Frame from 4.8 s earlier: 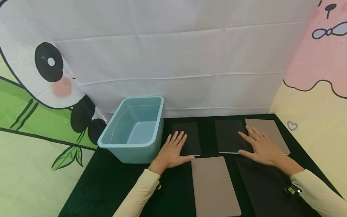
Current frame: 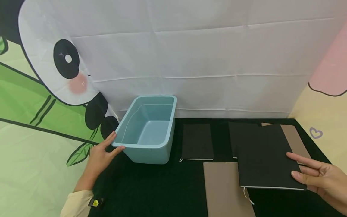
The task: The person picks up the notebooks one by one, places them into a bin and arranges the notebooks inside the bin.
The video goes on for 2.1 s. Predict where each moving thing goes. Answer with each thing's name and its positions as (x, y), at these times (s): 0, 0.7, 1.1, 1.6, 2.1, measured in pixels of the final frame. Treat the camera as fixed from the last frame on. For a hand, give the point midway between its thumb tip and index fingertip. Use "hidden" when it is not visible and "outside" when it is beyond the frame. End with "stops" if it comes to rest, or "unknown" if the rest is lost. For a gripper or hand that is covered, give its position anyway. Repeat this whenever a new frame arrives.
black notebook with ribbon: hidden (219, 122) (196, 108) (170, 103) (155, 108)

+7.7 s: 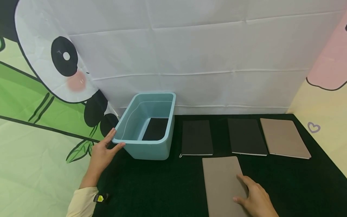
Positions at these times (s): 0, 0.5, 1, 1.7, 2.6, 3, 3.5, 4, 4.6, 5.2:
tan notebook: (226, 187) (227, 187) (228, 186) (229, 184) (232, 156) (226, 139) (213, 122) (197, 109) (178, 103) (164, 103)
right hand: (229, 187) (229, 187) (231, 187) (231, 180) (239, 156) (236, 138) (224, 119) (206, 104) (187, 96) (171, 96)

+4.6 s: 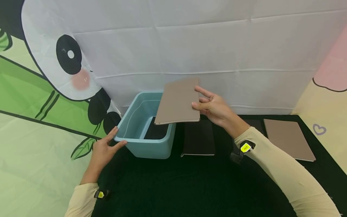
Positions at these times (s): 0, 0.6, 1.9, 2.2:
tan notebook: (179, 102) (166, 102) (153, 112) (151, 114)
right hand: (189, 96) (173, 95) (155, 103) (153, 105)

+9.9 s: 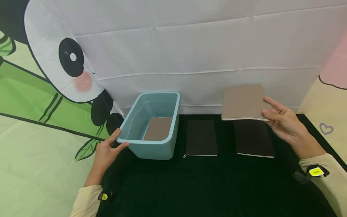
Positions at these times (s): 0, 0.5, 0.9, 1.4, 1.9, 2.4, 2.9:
tan notebook: (245, 103) (217, 96) (193, 96) (175, 100) (162, 105) (157, 114) (156, 120)
right hand: (258, 104) (228, 96) (203, 94) (182, 98) (166, 102) (158, 108) (155, 111)

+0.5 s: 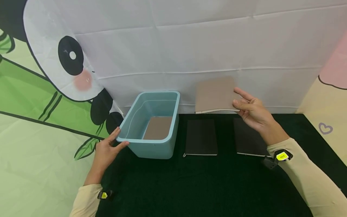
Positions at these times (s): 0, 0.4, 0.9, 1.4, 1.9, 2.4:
tan notebook: (217, 95) (193, 96) (175, 100) (162, 104) (157, 113) (156, 119)
right hand: (228, 95) (204, 94) (182, 97) (166, 101) (158, 107) (155, 110)

